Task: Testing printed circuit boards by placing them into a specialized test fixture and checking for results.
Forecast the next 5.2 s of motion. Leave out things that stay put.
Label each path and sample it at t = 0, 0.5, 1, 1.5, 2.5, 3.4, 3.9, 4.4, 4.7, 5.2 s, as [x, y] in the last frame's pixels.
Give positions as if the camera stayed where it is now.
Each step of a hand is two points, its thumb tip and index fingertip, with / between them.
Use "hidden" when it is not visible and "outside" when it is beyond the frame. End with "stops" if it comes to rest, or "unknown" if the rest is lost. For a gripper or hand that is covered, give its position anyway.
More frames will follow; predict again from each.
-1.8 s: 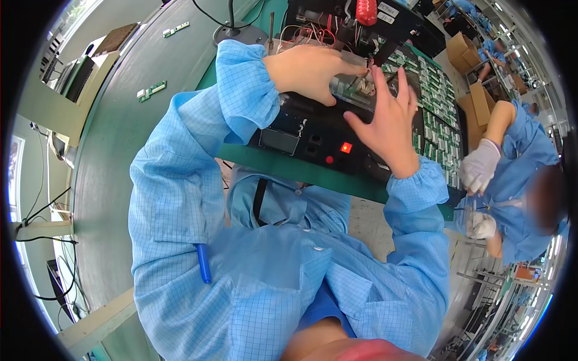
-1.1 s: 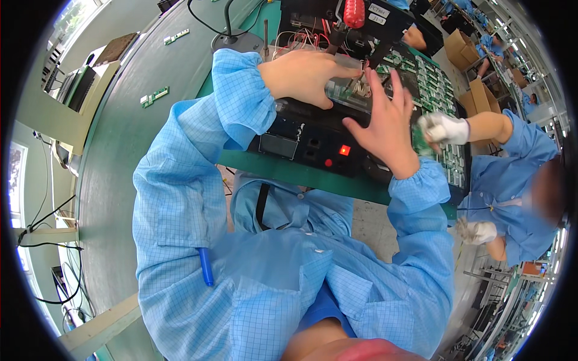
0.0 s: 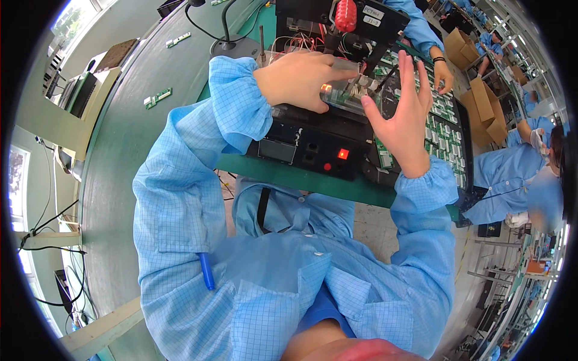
left hand: [320, 102]/[354, 72] [318, 110]/[351, 79] [315, 114]/[351, 85] [311, 122]/[351, 91] [307, 131]/[354, 99] [330, 135]/[354, 95] [326, 131]/[332, 110] [327, 108]/[329, 106] stops
right hand: [365, 98]/[402, 53] [369, 90]/[370, 83] [358, 91]/[357, 85] [361, 97]/[359, 92] [359, 101]/[358, 98] [354, 112]/[356, 105] [347, 116]/[351, 109] [339, 120]/[342, 115] [336, 119]/[341, 115] [333, 120]/[338, 116]

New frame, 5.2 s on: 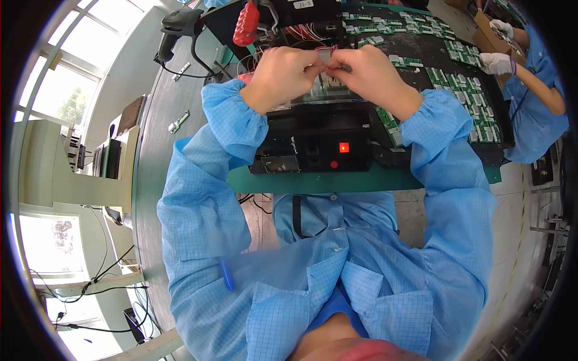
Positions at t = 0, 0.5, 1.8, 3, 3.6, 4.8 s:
red toggle clamp handle: [247, 24] [247, 24] hidden hidden hidden [259, 34]
green circuit board: hidden hidden [203, 77] [199, 84] [175, 156] [156, 167]
green circuit board: [389, 126] [389, 126] [389, 126] [374, 159] [299, 108] [311, 107]
left hand: [318, 69]/[317, 64] [325, 140]/[312, 140] [198, 79]/[201, 75] [191, 81]/[195, 77] [170, 164]/[161, 155] [291, 76]/[265, 41]
right hand: [330, 73]/[333, 67] [294, 59]/[292, 26] [434, 157]/[429, 145] [373, 169]/[367, 160] [306, 109]/[305, 101] [390, 157]/[386, 147]

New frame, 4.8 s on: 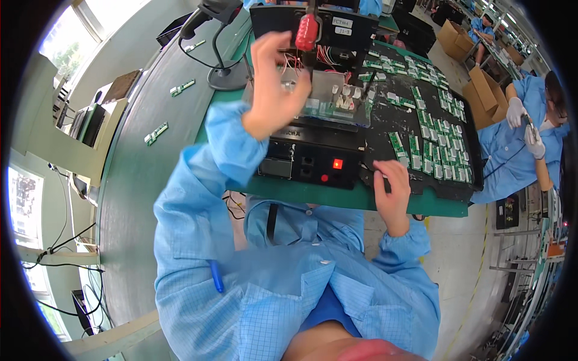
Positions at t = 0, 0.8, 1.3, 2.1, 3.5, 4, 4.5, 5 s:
left hand: [315, 78]/[306, 40] [316, 124]/[339, 82] [314, 123]/[341, 83] [316, 123]/[343, 84] [320, 125]/[342, 81] [322, 119]/[347, 79] [321, 124]/[340, 88] [320, 126]/[341, 88]
right hand: [378, 173]/[376, 163] [331, 123]/[350, 74] [339, 121]/[352, 74] [340, 126]/[352, 76] [345, 120]/[358, 64] [355, 113]/[377, 61] [337, 125]/[353, 70] [340, 122]/[352, 67]

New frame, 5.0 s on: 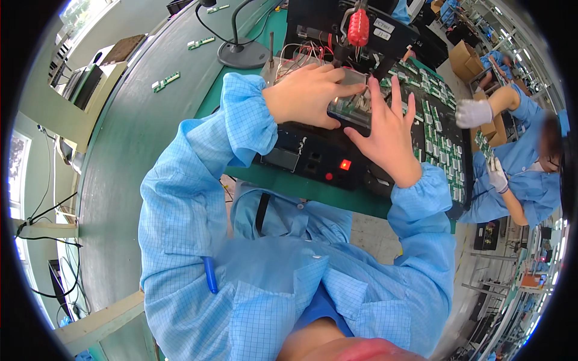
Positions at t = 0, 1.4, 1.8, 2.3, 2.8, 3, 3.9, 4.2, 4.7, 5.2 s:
left hand: [332, 124]/[362, 90] [333, 122]/[363, 89] [335, 122]/[365, 89] [357, 117]/[372, 77] [340, 108]/[334, 73] [336, 107]/[330, 72] [296, 91]/[283, 64] [297, 89]/[285, 64] [301, 91]/[287, 66] [328, 126]/[321, 126]
right hand: [353, 123]/[380, 73] [350, 131]/[372, 76] [347, 129]/[374, 78] [346, 121]/[373, 82] [334, 116]/[360, 83] [330, 115]/[359, 82] [331, 121]/[361, 86] [331, 120]/[360, 85] [332, 122]/[364, 85] [346, 85]/[391, 43]

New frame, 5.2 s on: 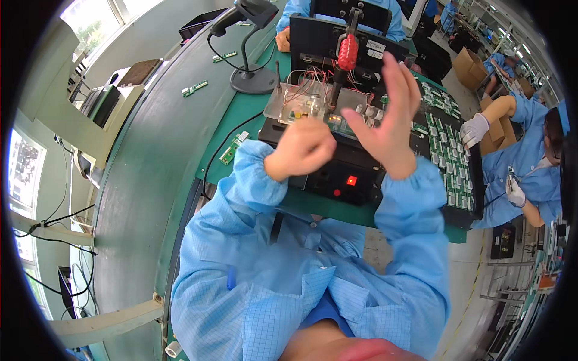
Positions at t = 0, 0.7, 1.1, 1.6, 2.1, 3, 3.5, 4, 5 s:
clear acrylic fixture press plate: [329, 110] [329, 110] [329, 110] [329, 110] [329, 110] [329, 110] [329, 110] [335, 100] [301, 109]
green circuit board: hidden [356, 138] [357, 134] [359, 164] [219, 75] [191, 120] [176, 128] stops
green circuit board: [407, 170] [407, 170] [407, 170] [400, 174] [397, 180] [334, 128] [330, 126] [343, 130] hidden
left hand: [330, 144]/[324, 145] [352, 138]/[343, 123] [353, 136]/[344, 118] [346, 166]/[352, 154] [238, 64]/[241, 64] [193, 114]/[194, 112] [167, 98]/[158, 90] outside [345, 153]/[361, 105]
right hand: [342, 105]/[376, 62] [397, 5]/[394, 7] [421, 146]/[423, 142] [413, 193]/[399, 182] [400, 186]/[397, 176] [331, 128]/[333, 120] [333, 123]/[334, 115] [341, 215]/[340, 201] [372, 129]/[398, 96]

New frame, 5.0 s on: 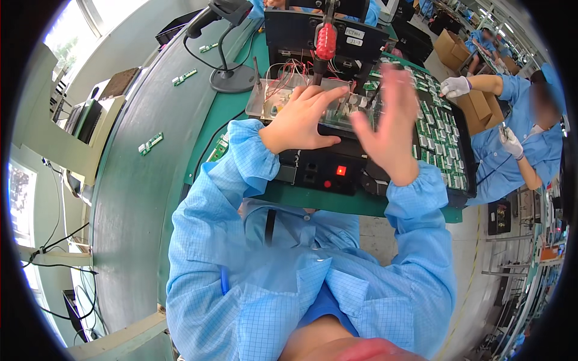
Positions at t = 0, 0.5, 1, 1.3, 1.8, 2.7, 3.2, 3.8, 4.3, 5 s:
right hand: [358, 114]/[382, 78] [333, 127]/[349, 85] [333, 123]/[351, 83] [328, 120]/[346, 76] [328, 127]/[347, 76] [324, 127]/[345, 73] [338, 120]/[358, 67] [337, 135]/[356, 82] [341, 144]/[356, 86] [355, 141]/[357, 89]

